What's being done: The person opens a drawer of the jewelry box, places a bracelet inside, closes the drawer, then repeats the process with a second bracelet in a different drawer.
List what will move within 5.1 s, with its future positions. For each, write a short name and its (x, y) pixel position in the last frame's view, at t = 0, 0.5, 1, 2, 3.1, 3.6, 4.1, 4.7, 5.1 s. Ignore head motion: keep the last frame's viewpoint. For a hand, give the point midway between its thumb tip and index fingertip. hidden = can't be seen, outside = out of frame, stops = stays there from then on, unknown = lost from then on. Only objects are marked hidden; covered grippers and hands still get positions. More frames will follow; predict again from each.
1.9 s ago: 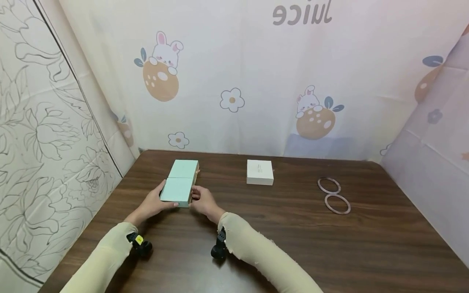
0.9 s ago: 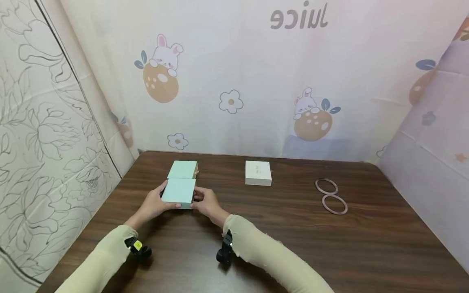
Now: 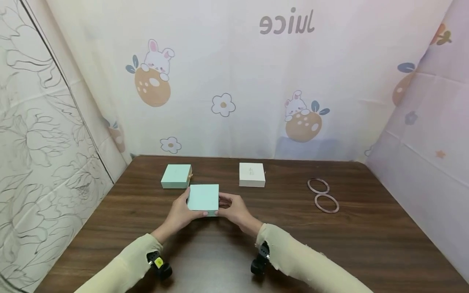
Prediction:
mint green drawer jewelry box: (204, 199) (226, 204) (246, 207) (251, 210) stops
left hand: (204, 199) (225, 205) (242, 209) (246, 211) (249, 209) unknown
right hand: (221, 204) (245, 209) (266, 213) (276, 211) (273, 212) (279, 213) (283, 212) (287, 213) (289, 214)

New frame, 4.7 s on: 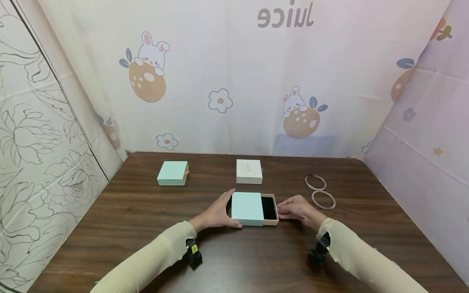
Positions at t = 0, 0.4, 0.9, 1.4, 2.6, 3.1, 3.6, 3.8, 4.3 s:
right hand: (284, 211) (286, 212) (288, 213) (291, 214) (300, 212) (300, 212) (301, 212) (304, 209) (329, 192)

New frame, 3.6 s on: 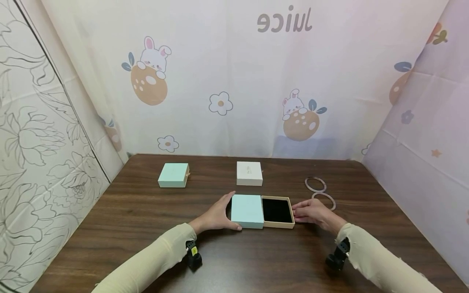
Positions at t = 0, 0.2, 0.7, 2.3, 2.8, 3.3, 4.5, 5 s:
pale pink bangle bracelet: (323, 201) (323, 201) (323, 201) (323, 201) (323, 201) (322, 202) (301, 200) (293, 200)
right hand: (301, 213) (304, 210) (328, 193) (341, 199) (337, 200) (337, 201) (314, 199) (306, 198)

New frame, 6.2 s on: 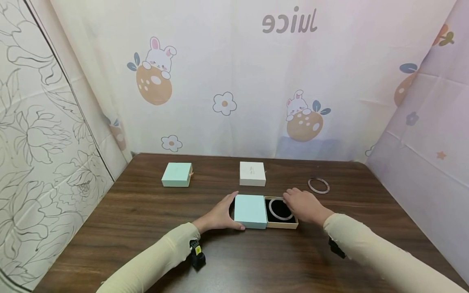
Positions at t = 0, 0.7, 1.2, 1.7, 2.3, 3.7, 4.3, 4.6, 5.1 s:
right hand: (294, 204) (292, 204) (292, 206) (294, 202) (302, 196) (304, 214) (304, 214) (304, 213) (298, 212)

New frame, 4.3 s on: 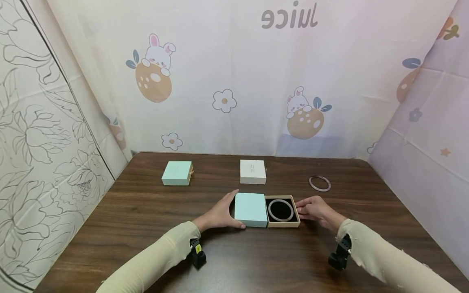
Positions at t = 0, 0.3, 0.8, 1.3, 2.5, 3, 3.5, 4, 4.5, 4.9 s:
right hand: (305, 212) (304, 211) (299, 210) (297, 211) (291, 211) (287, 210) (283, 210) (276, 209) (273, 206) (272, 207)

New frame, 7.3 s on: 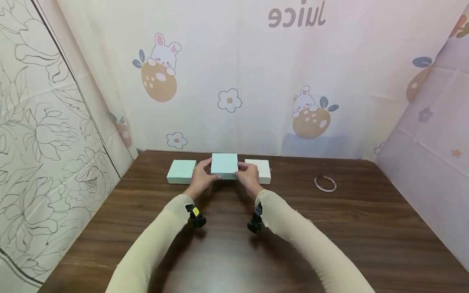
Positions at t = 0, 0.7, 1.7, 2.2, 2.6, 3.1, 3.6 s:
left hand: (223, 167) (226, 170) (225, 172) (227, 169) (217, 158) (174, 161) (169, 165)
right hand: (242, 169) (245, 171) (244, 173) (242, 166) (226, 163) (203, 171) (194, 180)

